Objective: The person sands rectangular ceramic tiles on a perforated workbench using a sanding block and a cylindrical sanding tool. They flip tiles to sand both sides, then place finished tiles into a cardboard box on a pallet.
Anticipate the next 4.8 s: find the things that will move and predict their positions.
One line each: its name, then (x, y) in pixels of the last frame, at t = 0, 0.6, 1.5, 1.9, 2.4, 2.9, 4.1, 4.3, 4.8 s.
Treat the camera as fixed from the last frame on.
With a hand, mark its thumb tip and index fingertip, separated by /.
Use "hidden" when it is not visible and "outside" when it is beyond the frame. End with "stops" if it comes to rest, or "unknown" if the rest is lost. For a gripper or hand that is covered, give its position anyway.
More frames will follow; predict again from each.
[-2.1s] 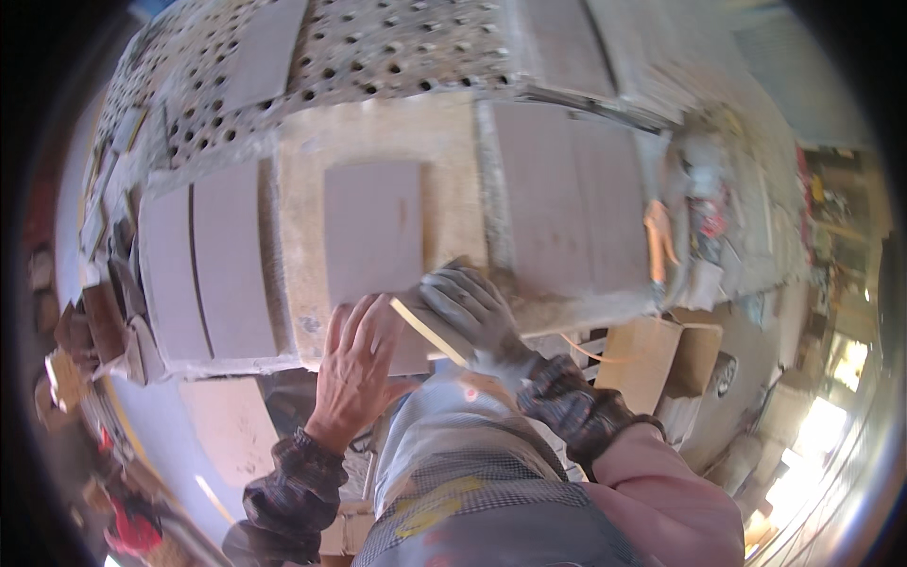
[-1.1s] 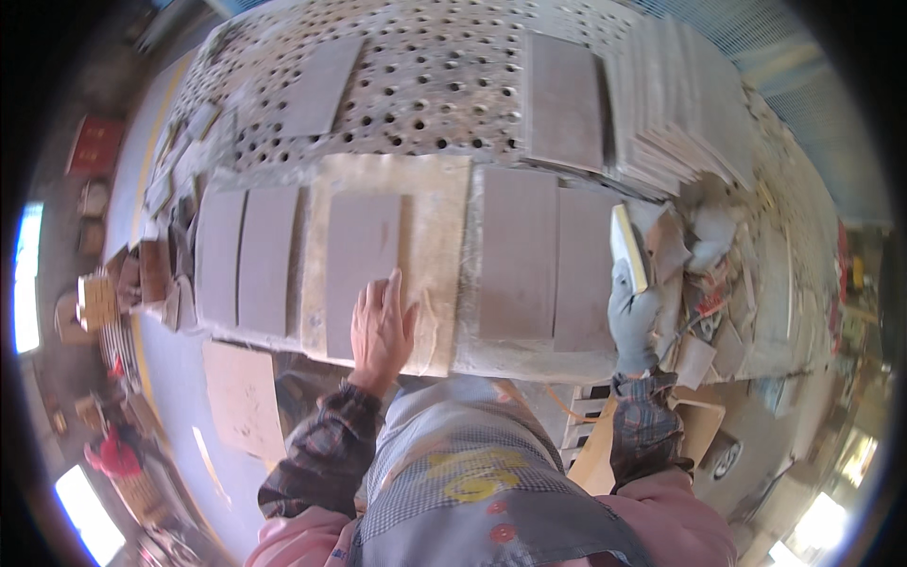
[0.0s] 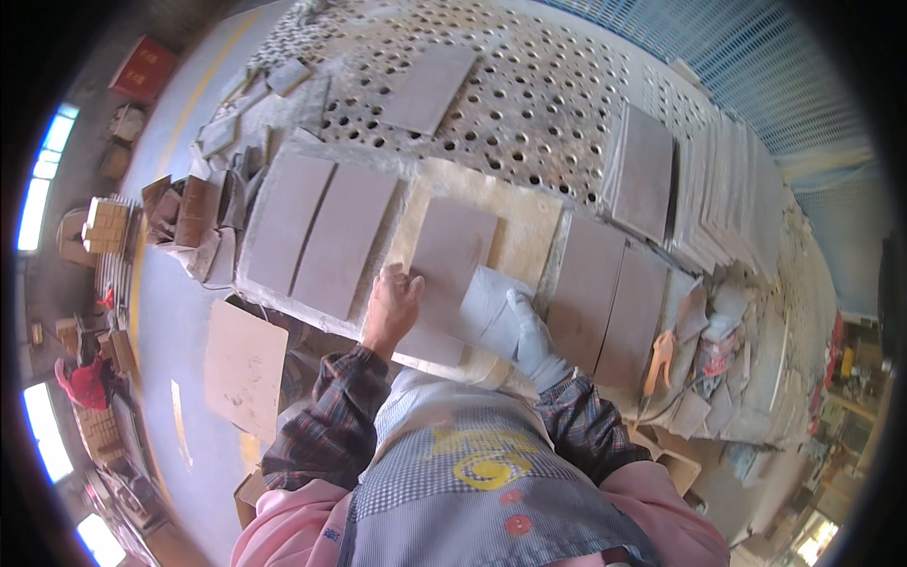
grey and yellow sanding block: (493, 309) (511, 226) (521, 248) (532, 218) (441, 306) (438, 201) (449, 320) (457, 230) (443, 241)
rectangular grey tile: (446, 278) (352, 109) (325, 88) stops
rectangular grey tile: (429, 88) (429, 88) (438, 75) (443, 164) (456, 265) (442, 289) (453, 273) (452, 283) (450, 282)
left hand: (417, 281)/(401, 269) (320, 91)/(320, 100) (456, 129)/(430, 89) (457, 228)/(432, 172) (450, 375)/(433, 329) (454, 371)/(439, 330) (438, 369)/(443, 340) (433, 369)/(440, 343) (423, 370)/(432, 346)
right hand: (516, 292)/(494, 290) (534, 215)/(510, 210) (542, 234)/(525, 233) (550, 214)/(543, 206) (439, 300)/(428, 259) (426, 249)/(425, 213) (439, 303)/(439, 265) (437, 278)/(434, 241) (427, 272)/(427, 234)

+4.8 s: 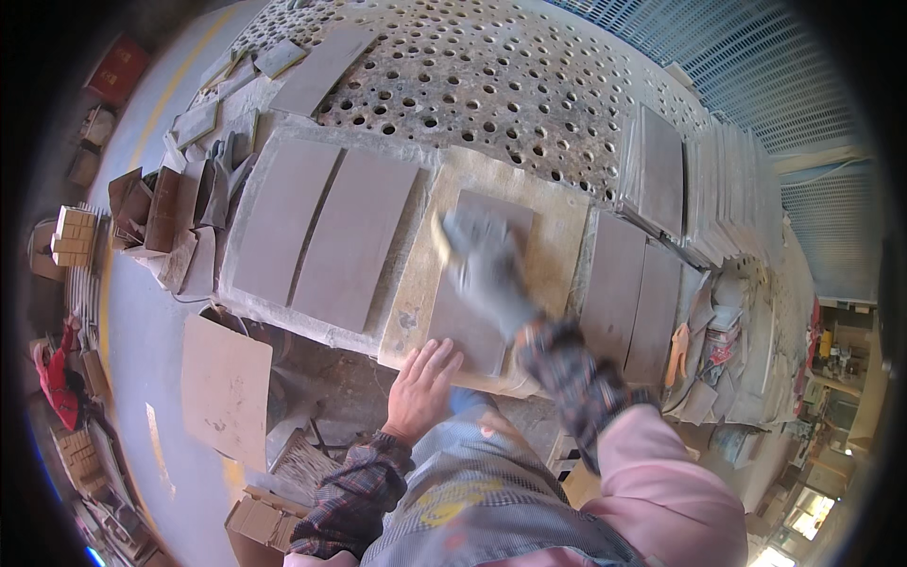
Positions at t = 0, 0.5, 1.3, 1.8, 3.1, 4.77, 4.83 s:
grey and yellow sanding block: (468, 238) (473, 388) (476, 313) (486, 223) (473, 279) (725, 286) (725, 286)
orange air blow gun: (677, 352) (677, 352) (677, 352) (677, 352) (677, 352) (690, 361) (693, 367)
rectangular grey tile: (479, 283) (489, 287) (467, 319) (465, 312) (464, 308) (580, 232) (586, 223)
left hand: (446, 382)/(455, 355) (477, 239)/(486, 211) (415, 369)/(416, 359) (418, 363)/(419, 350) (412, 359)/(415, 349) (485, 264)/(485, 250) (497, 243)/(496, 228)
right hand: (449, 274)/(450, 230) (504, 372)/(478, 370) (487, 302)/(486, 273) (453, 271)/(459, 232) (463, 281)/(468, 254) (664, 364)/(678, 353) (671, 371)/(678, 360)

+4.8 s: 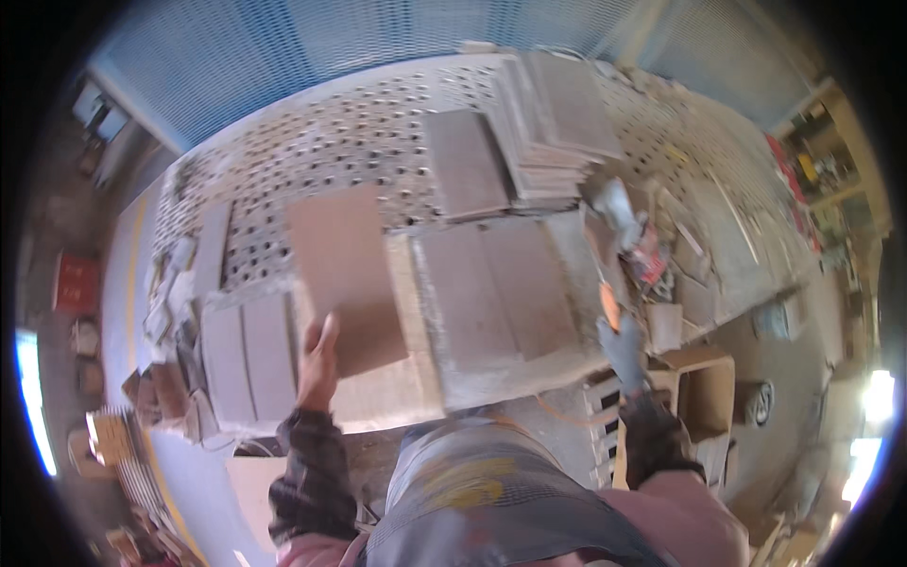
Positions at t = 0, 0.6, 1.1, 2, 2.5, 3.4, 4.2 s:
orange air blow gun: (609, 305) (464, 351) (430, 373) (484, 348) (297, 356) (543, 384) (430, 384)
rectangular grey tile: (347, 281) (215, 207) (233, 291) (363, 322) stops
left hand: (334, 320)/(337, 307) (240, 186)/(289, 170) (241, 287)/(270, 283) (339, 331)/(324, 330) (256, 376)/(240, 370) (349, 340)/(320, 311) (287, 370)/(272, 362)
right hand: (601, 319)/(607, 303) (453, 367)/(456, 339) (448, 403)/(434, 376) (479, 366)/(471, 362) (297, 369)/(307, 375) (532, 404)/(536, 394) (423, 394)/(422, 361)

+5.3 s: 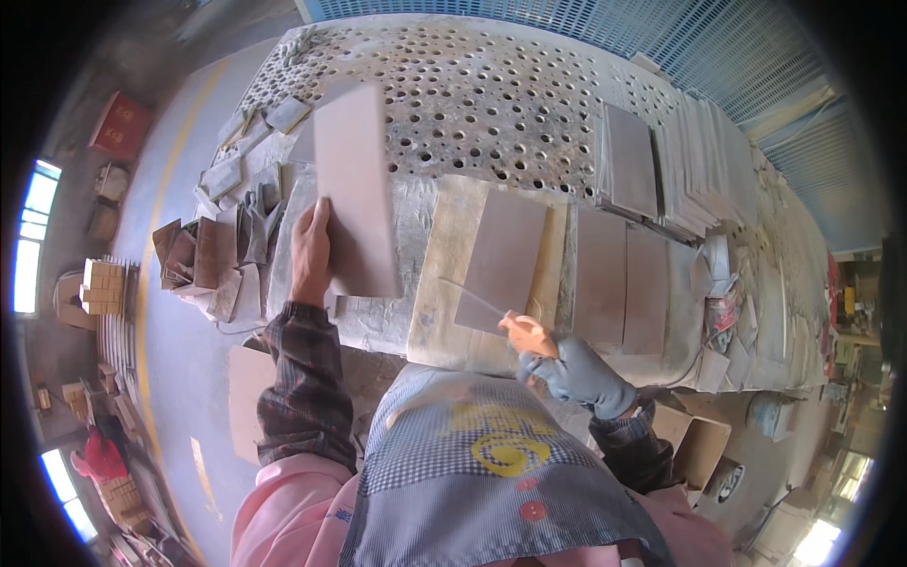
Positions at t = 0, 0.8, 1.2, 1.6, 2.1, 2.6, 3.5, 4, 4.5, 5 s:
orange air blow gun: (529, 335) (614, 307) (555, 284) (585, 239) (660, 320) (646, 324) (670, 305) (664, 335) (689, 332) (673, 326)
rectangular grey tile: (354, 191) (507, 262) (507, 262) (507, 262) (507, 262) hidden hidden hidden hidden hidden
rectangular grey tile: (318, 246) (318, 246) (330, 241) (464, 7) (544, 88) (498, 258) (494, 259) (494, 259) hidden hidden
rectangular grey tile: (599, 278) (599, 278) (599, 278) (599, 278) (599, 278) (599, 278) (610, 274) (539, 92) (502, 249) (517, 271)
left hand: (334, 206)/(348, 207) (456, 254)/(427, 242) (328, 242)/(303, 241) (426, 14)/(429, 30) (526, 74)/(534, 103) (485, 250)/(470, 237) (583, 273)/(572, 273) (517, 100)/(542, 109) (471, 240)/(451, 239) (603, 298)/(595, 294)
right hand: (514, 355)/(504, 323) (602, 326)/(597, 305) (544, 299)/(540, 285) (587, 242)/(593, 232) (649, 333)/(642, 308) (645, 328)/(625, 327) (662, 312)/(644, 307) (639, 345)/(632, 332) (679, 334)/(669, 325) (667, 329)/(651, 327)

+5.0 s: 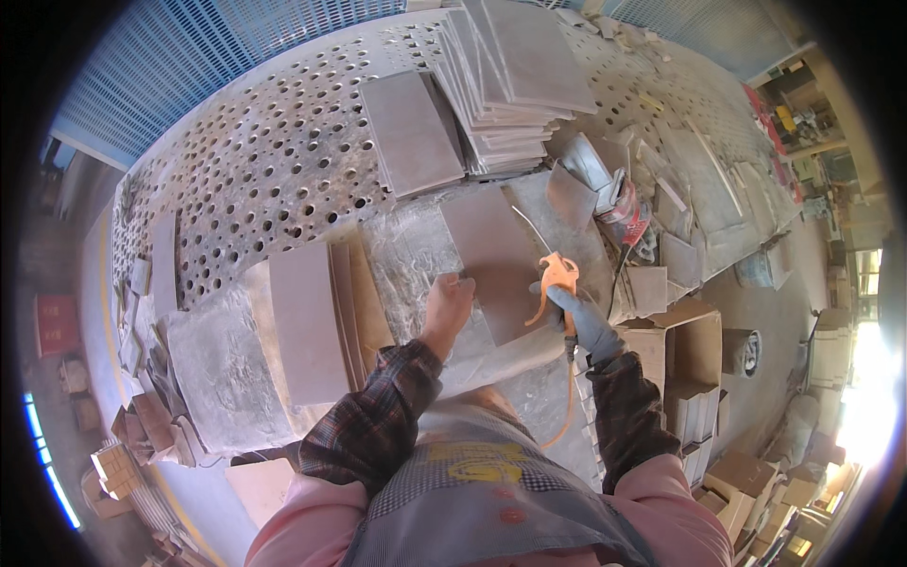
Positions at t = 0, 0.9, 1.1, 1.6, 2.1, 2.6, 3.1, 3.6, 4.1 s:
orange air blow gun: (558, 281) (531, 366) (501, 372) (505, 285) (513, 286) stops
rectangular grey tile: (499, 264) (210, 223) (228, 245) (297, 333) hidden hidden hidden hidden hidden
stack of grey tiles: hidden hidden hidden hidden (325, 317) (312, 285) (323, 279) (361, 548) outside
left hand: (468, 285)/(462, 283) (250, 169)/(305, 162) (264, 216)/(324, 209) (284, 315)/(280, 324) (318, 326)/(309, 333) (323, 334)/(300, 332) (336, 354)/(311, 353) (379, 558)/(371, 546) outside
right hand: (553, 286)/(538, 289) (507, 388)/(505, 356) (503, 378)/(498, 343) (511, 299)/(516, 265) (357, 332)/(368, 322) (376, 279)/(382, 269) (351, 215)/(353, 195) (323, 528)/(334, 530) outside

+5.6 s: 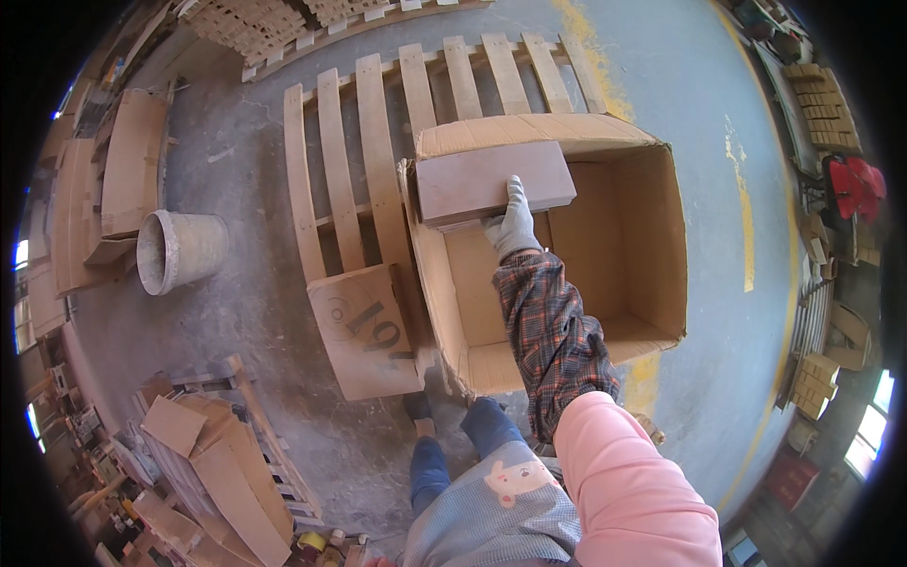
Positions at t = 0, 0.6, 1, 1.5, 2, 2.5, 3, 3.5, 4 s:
orange air blow gun: outside outside outside outside outside outside outside (603, 333) (566, 273)
left hand: (386, 562)/(385, 564) (376, 548)/(372, 542) (348, 487)/(349, 482) (388, 471)/(387, 465) (453, 542)/(446, 540) outside/(464, 563) (433, 543)/(429, 532) (302, 463)/(300, 464) (336, 460)/(337, 460)
right hand: (515, 176)/(506, 181) (496, 271)/(493, 289) (524, 442)/(517, 442) (460, 552)/(463, 538) outside outside outside (583, 337)/(570, 350) (554, 291)/(560, 294)

